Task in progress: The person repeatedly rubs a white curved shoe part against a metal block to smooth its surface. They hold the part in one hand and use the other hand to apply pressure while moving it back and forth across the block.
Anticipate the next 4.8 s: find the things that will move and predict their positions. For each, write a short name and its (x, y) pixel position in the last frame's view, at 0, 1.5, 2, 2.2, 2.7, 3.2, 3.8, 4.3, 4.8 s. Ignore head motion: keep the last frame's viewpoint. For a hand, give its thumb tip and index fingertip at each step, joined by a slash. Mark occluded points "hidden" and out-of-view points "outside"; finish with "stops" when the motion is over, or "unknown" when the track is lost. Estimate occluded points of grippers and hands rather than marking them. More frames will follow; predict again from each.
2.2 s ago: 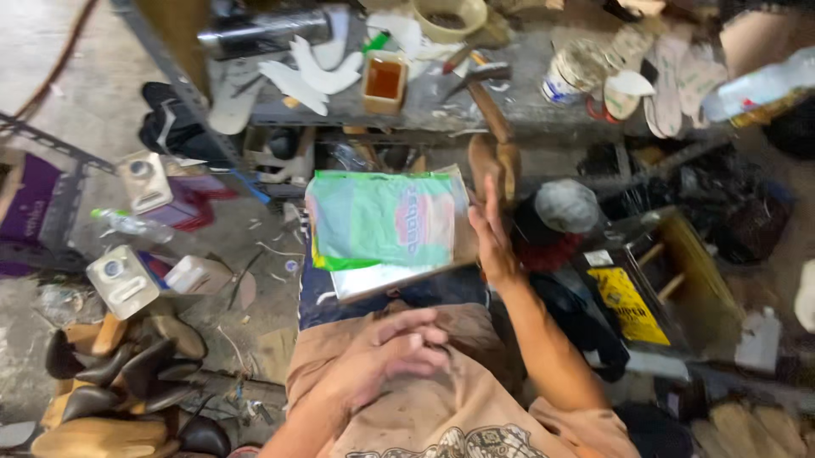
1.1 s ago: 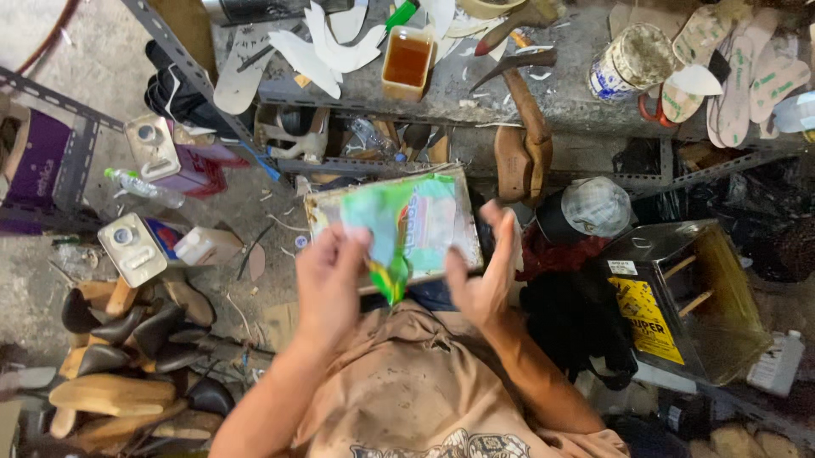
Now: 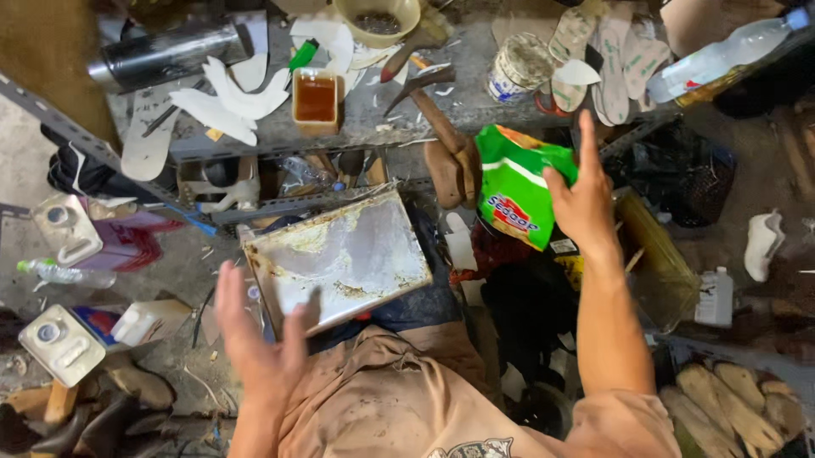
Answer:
green noodle packet: (522, 186) (467, 51) stops
rectangular metal plate: (339, 261) (323, 292) (328, 267) stops
stack of white curved pieces: (247, 102) (247, 102) (247, 102) (247, 102) (258, 100) (262, 104) (226, 76) (356, 266) (326, 303)
left hand: (293, 305)/(234, 268) (292, 267)/(295, 225) (211, 131)/(224, 155) (218, 108)/(213, 106) (237, 86)/(221, 105) (253, 85)/(230, 100) (220, 76)/(193, 78) (356, 307)/(356, 316) (301, 331)/(334, 273)
right hand: (549, 170)/(588, 115) (452, 292)/(465, 251) (427, 277)/(447, 247) (422, 272)/(441, 242) (424, 265)/(442, 237) (424, 264)/(442, 236) (428, 260)/(446, 234) (407, 248)/(410, 186) (359, 277)/(350, 206)

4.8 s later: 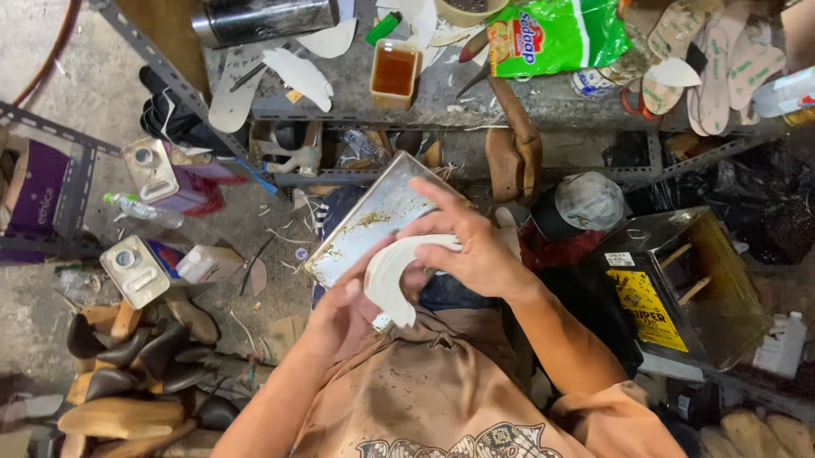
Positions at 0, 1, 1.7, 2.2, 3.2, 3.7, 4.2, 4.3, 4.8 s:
stack of white curved pieces: (388, 267) (351, 238) (303, 237) (305, 227) (319, 228) (324, 222) (366, 227) (371, 225) (381, 225)
white curved shoe piece: hidden hidden (449, 205) (409, 226) stops
left hand: (359, 289)/(393, 241) (372, 250)/(369, 236) (321, 250)/(326, 252) (327, 246)/(333, 246) (326, 252)/(345, 283) (331, 240)/(370, 257) (367, 247)/(382, 244) (374, 248)/(384, 243) (385, 248)/(395, 244)
right hand: (418, 249)/(421, 177) (426, 215)/(457, 156) (498, 185)/(539, 143) (440, 205)/(455, 165) (393, 115)/(396, 61) (407, 109)/(391, 50) (443, 225)/(439, 193) (435, 233)/(433, 204) (426, 247)/(441, 204)

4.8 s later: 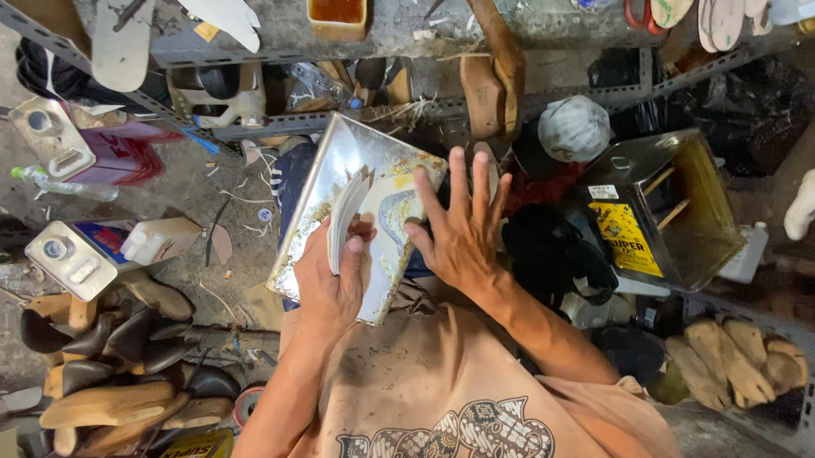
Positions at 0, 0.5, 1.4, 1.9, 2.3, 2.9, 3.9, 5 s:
stack of white curved pieces: (345, 214) (338, 210) (280, 211) (280, 213) (278, 207) (281, 210) (274, 211) (270, 212)
left hand: (354, 239)/(366, 228) (346, 238)/(354, 227) (288, 236)/(335, 240) (289, 233)/(332, 243) (285, 228)/(315, 246) (284, 235)/(320, 250) (276, 234)/(312, 249) (274, 234)/(317, 245)
right hand: (403, 226)/(416, 170) (400, 242)/(390, 210) (393, 265)/(352, 220) (412, 272)/(377, 233) (412, 274)/(381, 233) (417, 210)/(410, 164) (395, 285)/(372, 228) (392, 273)/(359, 223)

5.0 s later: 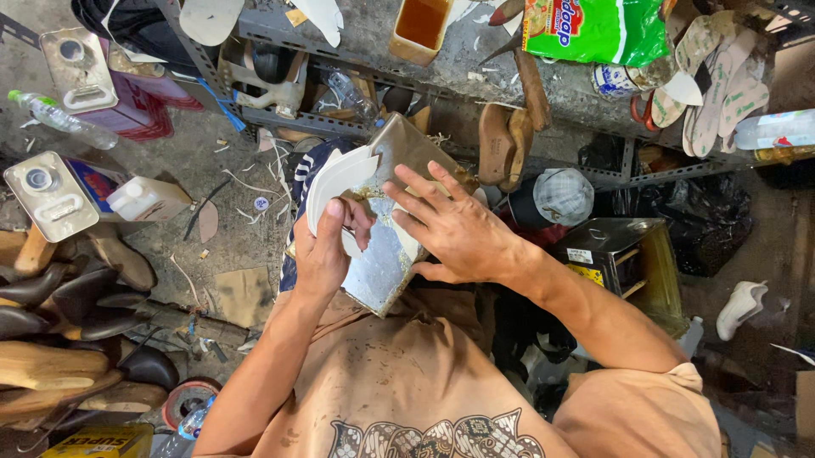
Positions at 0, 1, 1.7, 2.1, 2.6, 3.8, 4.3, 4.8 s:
stack of white curved pieces: (332, 179) (311, 177) (285, 175) (293, 174) (316, 177) (347, 176) (381, 185) (388, 184)
white curved shoe piece: (402, 229) (402, 229) (416, 189) (430, 185) (408, 197) stops
left hand: (333, 199)/(363, 221) (310, 198)/(336, 221) (285, 201)/(313, 219) (294, 201)/(316, 222) (317, 203)/(336, 224) (362, 201)/(374, 205) (390, 212)/(394, 207) (396, 209)/(400, 207)
right hand: (413, 269)/(397, 215) (395, 251)/(386, 218) (385, 210)/(385, 209) (485, 180)/(488, 152) (451, 194)/(461, 200) (428, 73)/outside (459, 202)/(456, 173) (433, 222)/(458, 180)

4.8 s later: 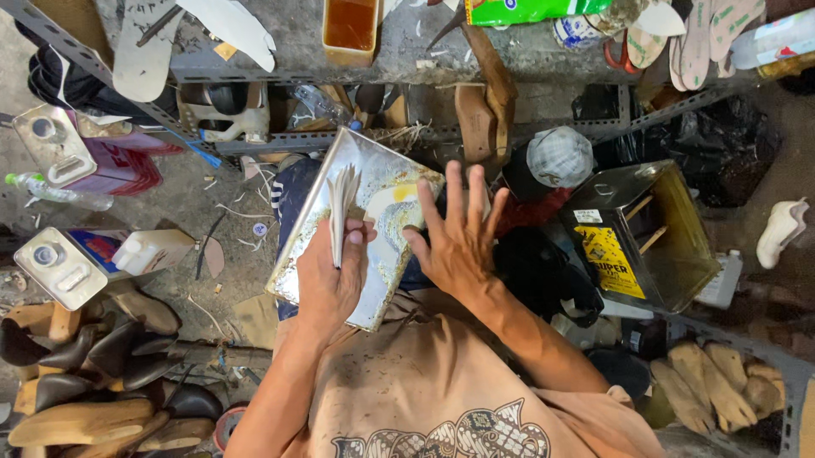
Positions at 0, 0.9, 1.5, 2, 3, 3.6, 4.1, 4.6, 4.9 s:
stack of white curved pieces: (340, 207) (284, 213) (282, 202) (281, 207) (272, 214) (274, 211) (302, 209) (331, 213) (343, 214)
left hand: (352, 232)/(360, 227) (294, 244)/(313, 204) (289, 232)/(312, 203) (288, 235)/(311, 201) (301, 235)/(302, 206) (299, 238)/(305, 222) (315, 232)/(328, 221) (337, 232)/(356, 225) (351, 232)/(363, 228)
right hand: (403, 231)/(418, 182) (416, 266)/(393, 228) (403, 246)/(375, 202) (407, 278)/(368, 258) (408, 187)/(431, 125) (351, 80)/(345, 6) (372, 87)/(366, 34) (417, 209)/(408, 179) (407, 226)/(409, 175)

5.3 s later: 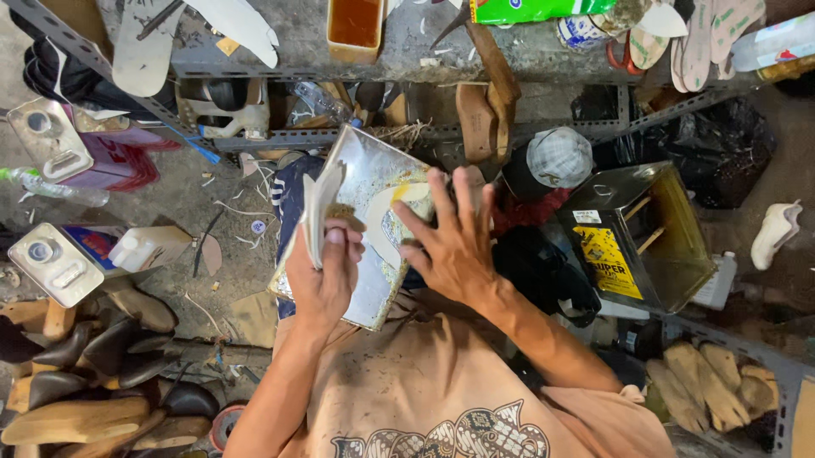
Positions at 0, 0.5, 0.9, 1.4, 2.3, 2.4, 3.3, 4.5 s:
stack of white curved pieces: (318, 204) (295, 208) (294, 209) (285, 206) (286, 205) (284, 206) (256, 214) (258, 214)
left hand: (336, 230)/(354, 225) (314, 232)/(328, 223) (317, 228)/(329, 218) (308, 227)/(321, 217) (311, 227)/(324, 217) (308, 229)/(320, 219) (280, 236)/(294, 224) (287, 237)/(298, 224)
right hand: (401, 253)/(393, 202) (395, 261)/(368, 211) (405, 243)/(385, 186) (424, 293)/(378, 264) (409, 280)/(381, 237) (406, 276)/(376, 242) (425, 209)/(429, 206) (405, 240)/(396, 206)

